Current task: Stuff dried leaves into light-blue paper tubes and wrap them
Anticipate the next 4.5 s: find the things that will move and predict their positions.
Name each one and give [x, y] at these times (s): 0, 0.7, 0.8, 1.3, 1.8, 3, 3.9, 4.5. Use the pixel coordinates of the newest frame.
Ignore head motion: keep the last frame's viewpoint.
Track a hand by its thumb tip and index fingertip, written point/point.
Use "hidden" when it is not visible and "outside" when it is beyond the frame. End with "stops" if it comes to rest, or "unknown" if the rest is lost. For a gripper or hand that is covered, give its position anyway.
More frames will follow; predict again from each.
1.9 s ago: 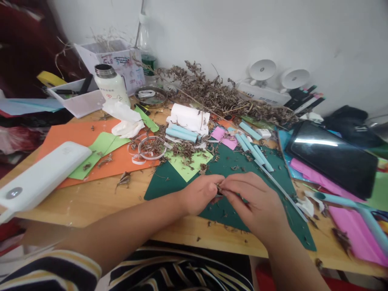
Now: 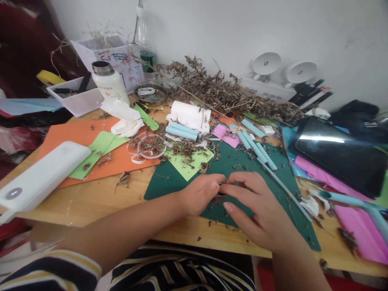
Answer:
left hand: [219, 182]/[223, 197] [228, 188]/[219, 200] [228, 187]/[220, 199] [230, 185]/[218, 198] [225, 189]/[226, 197] [227, 186]/[224, 196] [226, 186]/[227, 192] [228, 192]/[224, 191]
right hand: [227, 205]/[216, 193] [227, 195]/[227, 196] [229, 199]/[226, 193] [230, 209]/[221, 197] [251, 157]/[247, 152] [235, 168]/[231, 168] [232, 200]/[217, 194] [232, 202]/[227, 192]

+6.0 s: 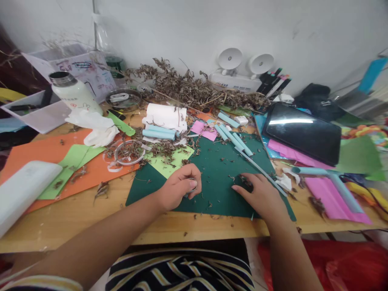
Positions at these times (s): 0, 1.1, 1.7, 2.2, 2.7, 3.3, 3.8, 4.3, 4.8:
long thin pale-blue rod: [261, 171] [261, 171] [261, 171] [261, 171] [249, 166] hidden hidden [295, 143] [239, 164]
left hand: [195, 183]/[195, 184] [181, 176]/[198, 185] [195, 178]/[195, 189] [196, 187]/[198, 191] [197, 185]/[198, 192] [194, 182]/[201, 188] [195, 182]/[198, 190] [185, 176]/[195, 194] [201, 184]/[204, 186]
right hand: [234, 184]/[241, 175] [208, 174]/[205, 178] [202, 189]/[193, 186] [254, 165]/[253, 158] unknown

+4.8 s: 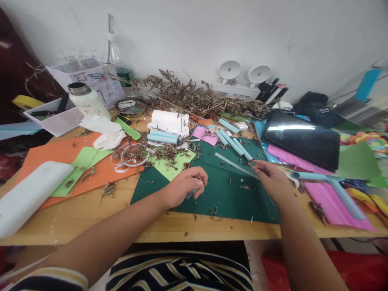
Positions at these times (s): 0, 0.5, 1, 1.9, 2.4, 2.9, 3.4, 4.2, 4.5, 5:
light-blue paper tube stuffed with leaves: [192, 189] [192, 190] [193, 189] [200, 217] [216, 229] [227, 240] [218, 227] [236, 250] [236, 255] [206, 200]
left hand: [202, 184]/[205, 186] [204, 184]/[206, 193] [201, 187]/[198, 193] [195, 167]/[217, 197] [209, 189]/[226, 196] outside/[227, 209] outside/[236, 214] outside/[251, 255] outside/[246, 271] [172, 194]/[200, 193]
right hand: [257, 169]/[252, 163] [268, 168]/[265, 166] [311, 181]/[304, 173] [195, 256]/[211, 207] [209, 255]/[216, 227] outside/[238, 214] [242, 246]/[252, 201] unknown

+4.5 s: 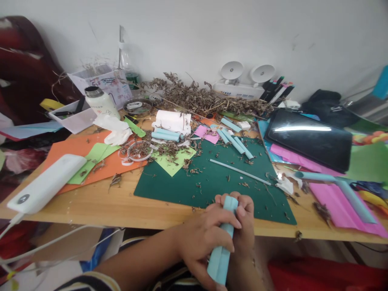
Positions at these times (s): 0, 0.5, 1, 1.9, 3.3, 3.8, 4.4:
light-blue paper tube stuffed with leaves: [223, 239] [197, 188] [191, 186] [217, 187] [202, 191] [203, 187] [200, 192]
left hand: outside/[230, 252] [167, 181]/[192, 181] [171, 174]/[188, 177] [191, 200]/[191, 176] [199, 190]/[207, 188] [202, 191]/[203, 193] [201, 193]/[210, 186]
right hand: [240, 208]/[240, 210] [236, 193]/[241, 179] [219, 203]/[220, 179] [215, 197]/[216, 181] [207, 194]/[204, 193] [203, 194]/[213, 183] [198, 197]/[205, 187]

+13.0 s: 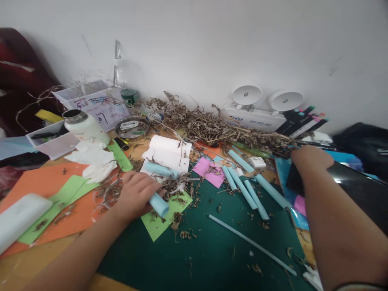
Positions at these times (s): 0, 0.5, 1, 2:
empty light-blue paper tube: [153, 198] outside outside outside
left hand: [163, 193]/[161, 191] outside outside outside

